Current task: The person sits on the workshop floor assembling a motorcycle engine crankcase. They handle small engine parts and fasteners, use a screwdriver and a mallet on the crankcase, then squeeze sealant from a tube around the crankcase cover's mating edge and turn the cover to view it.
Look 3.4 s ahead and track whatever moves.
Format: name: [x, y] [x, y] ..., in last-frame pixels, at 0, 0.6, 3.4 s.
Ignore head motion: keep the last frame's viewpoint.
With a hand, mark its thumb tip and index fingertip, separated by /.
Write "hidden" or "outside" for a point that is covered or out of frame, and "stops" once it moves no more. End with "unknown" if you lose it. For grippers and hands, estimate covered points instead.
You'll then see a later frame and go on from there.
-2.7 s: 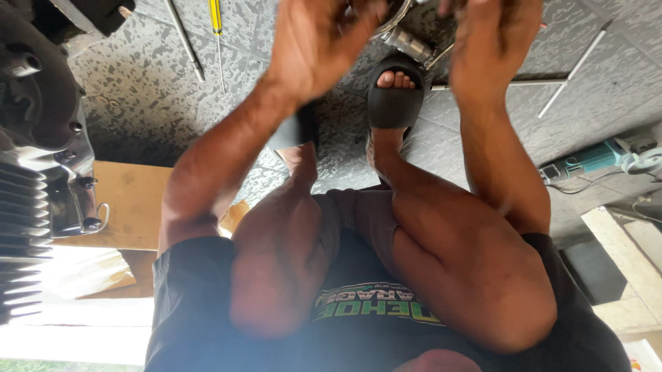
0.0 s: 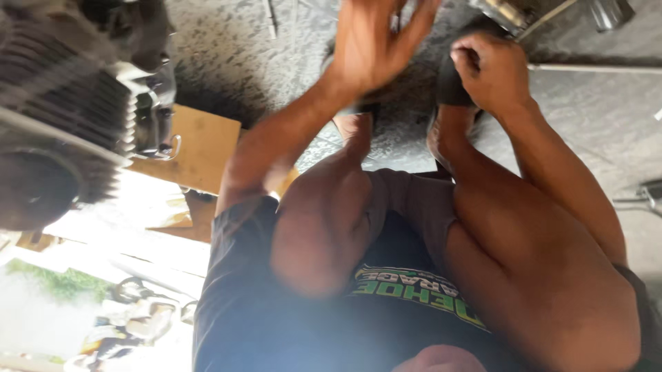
left hand: [411, 23]/[401, 20] [309, 37]/[310, 38] outside
right hand: [460, 54]/[461, 51] [525, 40]/[529, 49] outside

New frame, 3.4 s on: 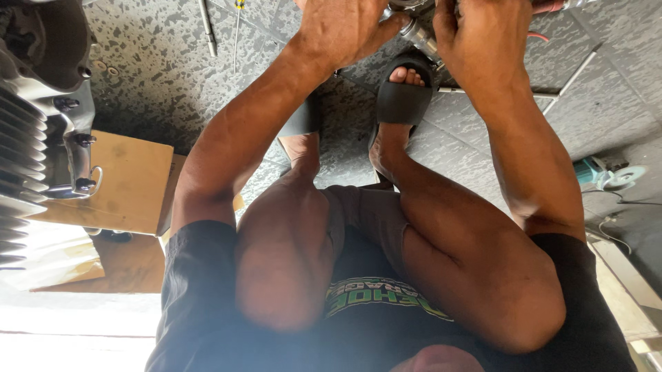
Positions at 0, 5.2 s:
right hand: outside/[452, 7] outside

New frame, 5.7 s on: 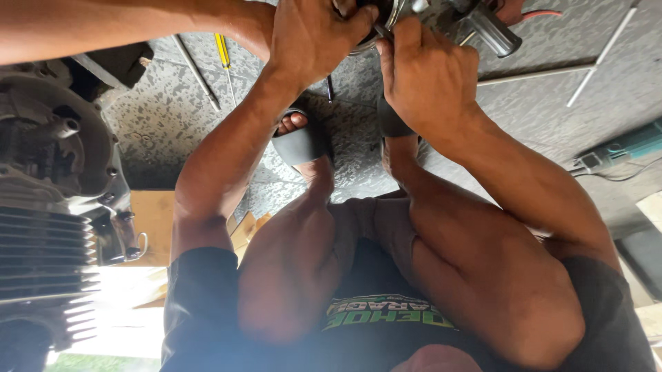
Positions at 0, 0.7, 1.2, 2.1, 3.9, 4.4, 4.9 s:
yellow-handled screwdriver: [224, 58] [224, 58] [224, 58] [478, 98] [447, 89] hidden hidden
round metal crankcase cover: [374, 19] [368, 24] [347, 21] [355, 27] [363, 36] [351, 33] [346, 33]
left hand: [374, 11]/[348, 14] [374, 8]/[356, 9] [244, 70]/[228, 62] [342, 33]/[327, 16] [359, 7]/[349, 18] outside/[308, 19] [310, 82]/[307, 77]
right hand: [383, 43]/[405, 38] [375, 50]/[402, 53] [454, 37]/[465, 35] [451, 107]/[475, 86] [437, 86]/[462, 63] unknown

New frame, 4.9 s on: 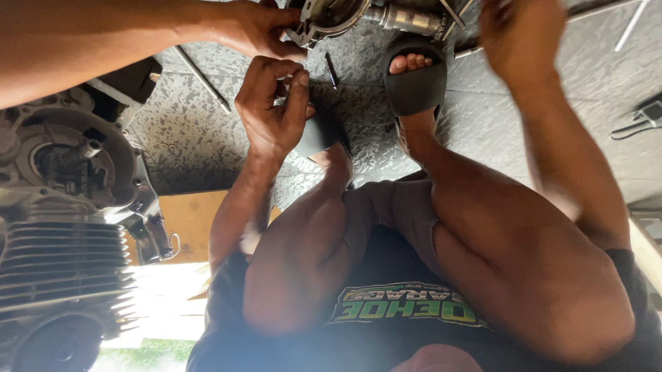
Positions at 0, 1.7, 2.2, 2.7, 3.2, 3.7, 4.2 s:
round metal crankcase cover: [331, 14] hidden [303, 50] stops
right hand: [488, 20]/[499, 1] [373, 18]/[382, 0] [386, 1]/[404, 8] outside outside outside [373, 83]/[373, 70]

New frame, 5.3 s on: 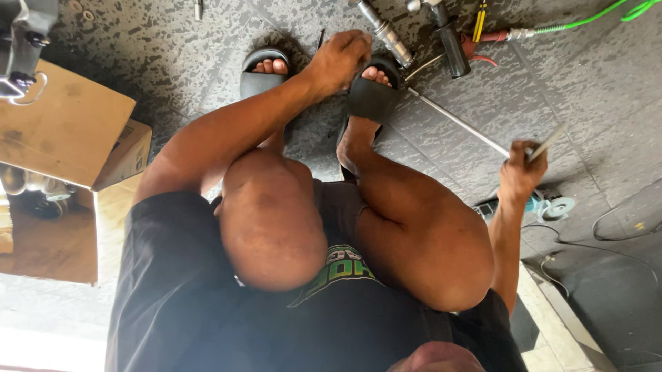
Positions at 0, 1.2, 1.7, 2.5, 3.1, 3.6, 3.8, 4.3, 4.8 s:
long T-handle socket wrench: [476, 132] [477, 111] [494, 87] [503, 50] [548, 69] [518, 91] [456, 119] [447, 123] [444, 129]
left hand: [370, 41]/[366, 53] outside outside/[459, 15] unknown
right hand: [518, 141]/[512, 145] [507, 180]/[521, 160] [553, 154]/[561, 135] outside/[606, 163] outside [660, 137]/[618, 144] [511, 134]/[504, 138] [456, 141]/[452, 143] [365, 80]/[365, 68]

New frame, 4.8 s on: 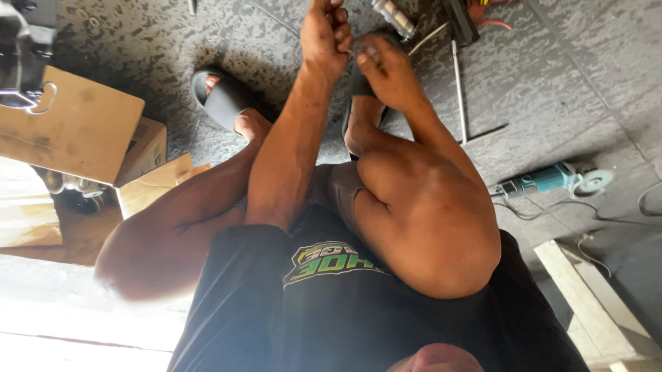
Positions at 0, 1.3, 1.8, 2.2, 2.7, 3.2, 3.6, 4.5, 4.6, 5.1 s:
steel impact driver: [393, 16] [421, 56] [494, 26] outside outside outside outside outside outside outside
ball-peen hammer with black grip: [458, 19] [458, 19] [458, 19] [458, 19] [458, 19] [458, 19] outside [554, 65] outside [578, 27]
left hand: outside [381, 39]/[383, 21] [466, 18]/outside outside [502, 1]/outside outside outside outside outside [467, 41]/[494, 2]
right hand: [365, 59]/[364, 46] [423, 80]/[436, 49] [493, 50]/[498, 14] [484, 8]/outside [428, 33]/outside [465, 34]/outside outside [515, 96]/[544, 100] [578, 126]/[599, 148] [526, 39]/[552, 22]

